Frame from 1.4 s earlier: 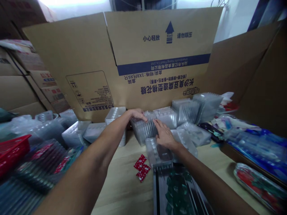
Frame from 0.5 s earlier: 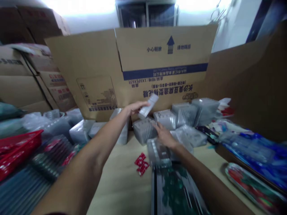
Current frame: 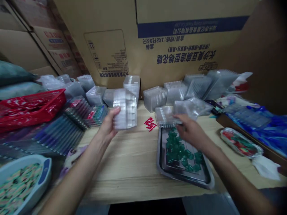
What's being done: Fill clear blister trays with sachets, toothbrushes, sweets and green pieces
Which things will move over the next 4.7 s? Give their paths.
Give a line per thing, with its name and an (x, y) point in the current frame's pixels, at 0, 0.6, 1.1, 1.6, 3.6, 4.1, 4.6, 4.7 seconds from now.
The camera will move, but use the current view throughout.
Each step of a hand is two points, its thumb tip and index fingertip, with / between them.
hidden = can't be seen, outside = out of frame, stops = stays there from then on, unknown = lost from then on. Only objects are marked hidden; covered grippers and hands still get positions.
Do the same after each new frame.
stack of clear blister trays: (125, 109) (121, 130) (121, 128) (119, 127) (143, 126) (151, 124) (152, 124) (150, 122)
clear blister tray: hidden hidden hidden hidden (124, 128) (118, 127) (118, 129) (118, 129)
left hand: (118, 112)/(120, 111) (116, 128)/(119, 125) (116, 126)/(121, 123) (112, 127)/(119, 124) (121, 126)/(123, 129) (111, 128)/(109, 126) (133, 125)/(133, 122) (148, 124)/(146, 123)
right hand: (175, 126)/(168, 117) (165, 158)/(159, 145) (158, 143)/(153, 133) (149, 123)/(151, 117) (147, 126)/(146, 119) (156, 121)/(152, 120) (155, 121)/(151, 119) (152, 123)/(148, 122)

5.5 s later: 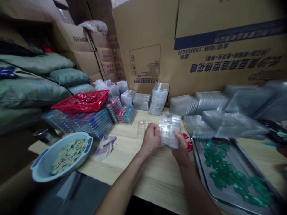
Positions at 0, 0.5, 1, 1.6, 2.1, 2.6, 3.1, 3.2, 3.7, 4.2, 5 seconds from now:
stack of clear blister trays: (170, 131) (184, 130) (189, 129) (187, 130) (179, 132) (170, 132) (166, 134) (165, 134) (172, 132) (180, 130) (168, 131)
clear blister tray: hidden (154, 157) (164, 130) (163, 127) (162, 127) hidden hidden hidden hidden (162, 128) (162, 128)
clear blister tray: hidden hidden hidden hidden hidden hidden hidden hidden (148, 131) (158, 159) hidden
left hand: (159, 127)/(158, 130) (146, 148)/(144, 154) (156, 124)/(155, 124) (161, 136)/(162, 135) (164, 136)/(164, 129) (169, 128)/(169, 130) (163, 131)/(162, 132) (162, 131)/(162, 133) (147, 128)/(145, 135) (147, 147)/(147, 142) (171, 130)/(167, 132)

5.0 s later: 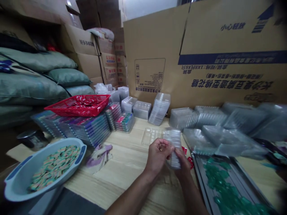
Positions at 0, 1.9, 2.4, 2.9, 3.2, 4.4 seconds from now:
stack of clear blister trays: (173, 147) (192, 147) (172, 149) (167, 150) (181, 147) (193, 173)
clear blister tray: hidden (148, 165) (150, 167) (152, 170) stops
clear blister tray: hidden hidden hidden (157, 146) (128, 143) (128, 152)
left hand: (177, 146)/(172, 147) (148, 177)/(147, 163) (174, 148)/(169, 149) (157, 143)/(156, 147) (122, 143)/(117, 146) (149, 152)/(150, 143)

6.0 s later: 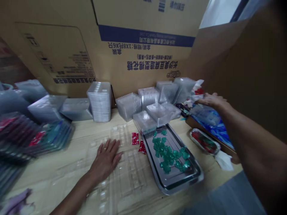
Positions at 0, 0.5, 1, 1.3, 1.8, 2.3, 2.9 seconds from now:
clear blister tray: (120, 136) (120, 136) (120, 136) (120, 136) (120, 136) (118, 143) (116, 145)
clear blister tray: (99, 188) (99, 188) (99, 188) (99, 213) (103, 194) stops
red sachet with white pattern: (143, 148) (143, 148) (143, 148) (143, 148) (143, 145) (143, 143) (127, 156)
red sachet with white pattern: (135, 139) (135, 139) (135, 139) (135, 139) (135, 139) (135, 139) (131, 145)
left hand: (120, 154)/(120, 143) (123, 157)/(122, 145) (120, 172)/(116, 155) outside/(114, 195) (101, 180)/(101, 160) (121, 160)/(118, 154) (121, 155)/(123, 151)

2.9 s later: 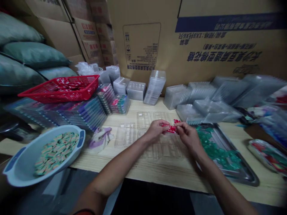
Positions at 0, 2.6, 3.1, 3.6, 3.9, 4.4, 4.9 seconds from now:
red sachet with white pattern: (171, 129) (139, 121) stops
red sachet with white pattern: (177, 122) hidden (162, 149) stops
bunch of red sachets: hidden hidden hidden (45, 61) (138, 133) (139, 140) (110, 135)
left hand: (169, 126)/(168, 125) (74, 86)/(71, 83) unknown

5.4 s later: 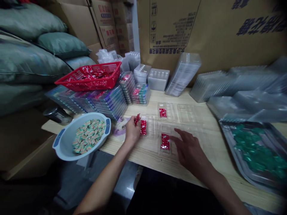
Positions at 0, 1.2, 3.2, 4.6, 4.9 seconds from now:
bunch of blue toothbrushes: hidden hidden outside (204, 101) (207, 101)
left hand: (139, 121)/(140, 120) (194, 121)/(190, 112) (184, 128)/(185, 120) (178, 106)/(177, 108) (180, 109)/(182, 114)
right hand: (180, 147)/(169, 139) (228, 154)/(221, 146) outside (198, 108)/(201, 113) (199, 108)/(203, 113)

